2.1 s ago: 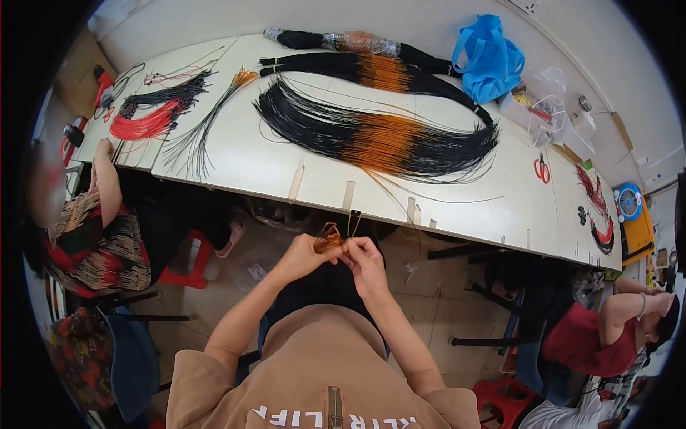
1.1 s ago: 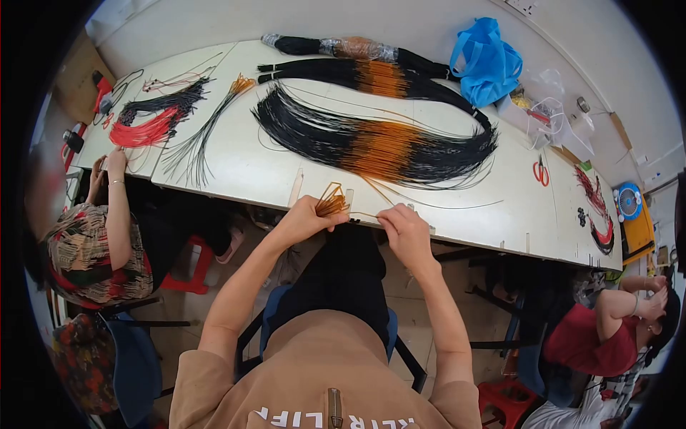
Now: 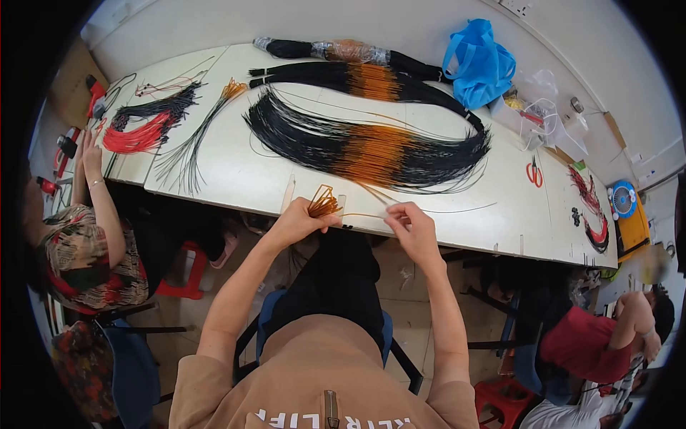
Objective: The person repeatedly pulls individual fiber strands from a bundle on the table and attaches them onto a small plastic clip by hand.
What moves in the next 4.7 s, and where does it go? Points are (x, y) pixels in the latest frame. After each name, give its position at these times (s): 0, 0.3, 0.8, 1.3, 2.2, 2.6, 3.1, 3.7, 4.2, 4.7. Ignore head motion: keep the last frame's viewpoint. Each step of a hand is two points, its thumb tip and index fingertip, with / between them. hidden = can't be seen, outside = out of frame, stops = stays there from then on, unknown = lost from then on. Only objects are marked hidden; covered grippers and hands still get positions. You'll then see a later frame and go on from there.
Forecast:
bunch of bent orange-black strands: (323, 204) (329, 207) (331, 219) (327, 233) (329, 229) (323, 232) (228, 191) (279, 167) (317, 203) (307, 205)
single orange-black strand: (363, 216) (348, 217) (349, 225) (348, 226) (347, 232) hidden hidden hidden hidden hidden
single orange-black strand: hidden hidden hidden hidden hidden hidden (381, 151) (340, 204) (344, 217) (343, 220)
left hand: (339, 219)/(333, 225) (336, 220)/(324, 222) (329, 228)/(322, 222) (332, 244)/(330, 241) (347, 239)/(352, 247) (339, 227)/(347, 233) (254, 178)/(264, 190) (303, 182)/(300, 183) (328, 221)/(314, 221) (318, 220)/(304, 223)
right hand: (387, 217)/(385, 216) (361, 220)/(359, 217) (359, 227)/(355, 225) (357, 235)/(354, 232) (343, 268)/(339, 267) (382, 187)/(382, 182) (391, 147)/(390, 145) (365, 207)/(363, 205) (367, 220)/(367, 219) (365, 223)/(365, 222)

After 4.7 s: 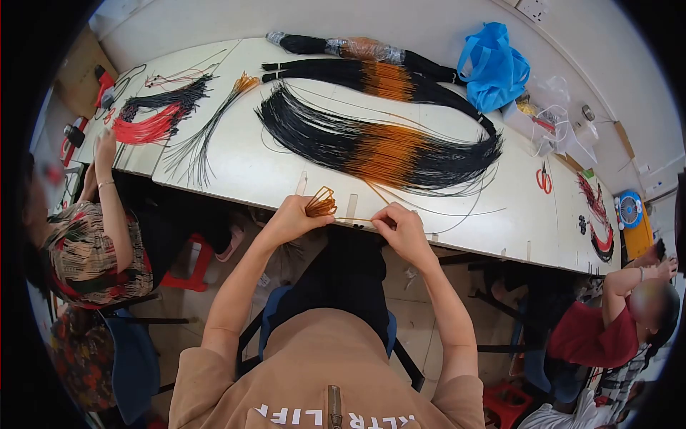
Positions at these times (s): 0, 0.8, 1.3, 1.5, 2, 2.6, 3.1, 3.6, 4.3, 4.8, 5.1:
bunch of bent orange-black strands: (319, 204) (337, 213) (338, 218) (339, 224) (326, 249) (329, 219) (343, 208) (316, 202) (341, 210) (344, 215) (342, 225)
left hand: (330, 219)/(315, 222) (335, 226)/(332, 220) (333, 229)/(334, 222) (342, 239)/(340, 236) (342, 260)/(342, 261) (345, 228)/(342, 232) (349, 225)/(334, 226) (330, 218)/(314, 221) (345, 224)/(332, 223) (341, 226)/(333, 222) (338, 235)/(334, 231)
right hand: (377, 223)/(377, 223) (370, 227)/(367, 225) (371, 228)/(368, 226) (373, 233)/(372, 231) (357, 257)/(355, 255) (371, 245)/(368, 242) (372, 225)/(372, 225) (372, 221)/(373, 223) (371, 226)/(368, 224) stops

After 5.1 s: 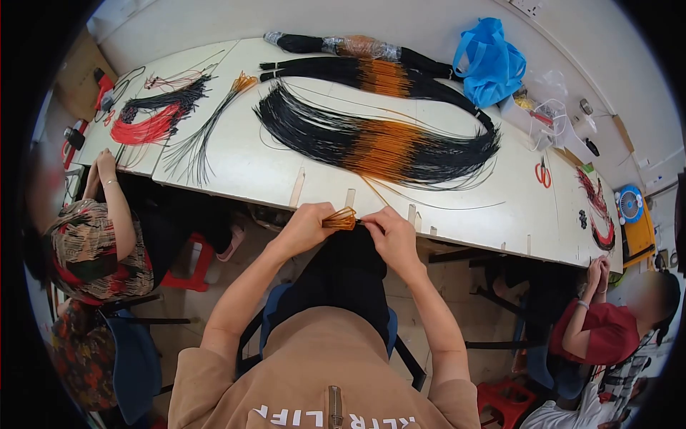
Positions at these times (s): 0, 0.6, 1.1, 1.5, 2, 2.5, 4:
bunch of bent orange-black strands: (340, 220) (327, 248) (341, 221) (333, 217) (330, 200) (332, 199) (338, 225)
left hand: (336, 229)/(331, 225) (338, 252)/(338, 253) (359, 232)/(362, 239) (350, 226)/(352, 229) (344, 218)/(333, 225) (349, 215)/(338, 222) (337, 235)/(336, 230)
right hand: (369, 225)/(365, 221) (353, 250)/(349, 249) (354, 261)/(352, 259) (355, 247)/(353, 245) (386, 214)/(384, 211) (393, 218)/(394, 217) (366, 227)/(364, 224)

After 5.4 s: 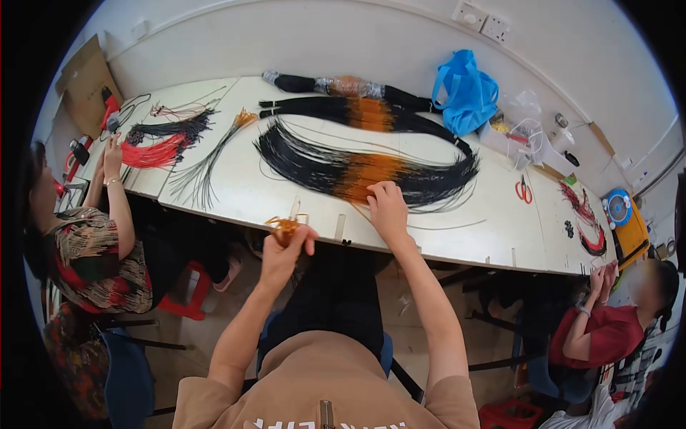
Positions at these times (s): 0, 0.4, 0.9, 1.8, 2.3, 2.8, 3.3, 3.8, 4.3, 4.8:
bunch of bent orange-black strands: (285, 228) (208, 226) (206, 213) (307, 215) (325, 217) (322, 218) (329, 229) (329, 233) (330, 236) (335, 264)
single orange-black strand: hidden (370, 185) (347, 220) (343, 227) (356, 228) (358, 230) (349, 236) (348, 239) stops
left hand: (306, 228)/(317, 238) (228, 213)/(244, 222) (241, 205)/(243, 211) (320, 229)/(312, 233) (335, 230)/(324, 230) (330, 231)/(319, 231) (328, 240)/(319, 236) (326, 245)/(318, 237) (326, 244)/(323, 240) (341, 273)/(340, 275)
right hand: (373, 198)/(372, 194) (376, 185)/(376, 182) (372, 218)/(371, 219) (367, 231)/(366, 234) (380, 227)/(379, 228) (386, 236)/(386, 234) (360, 238)/(359, 235) (359, 240)/(357, 239) (359, 241)/(358, 240) (347, 260)/(346, 260)

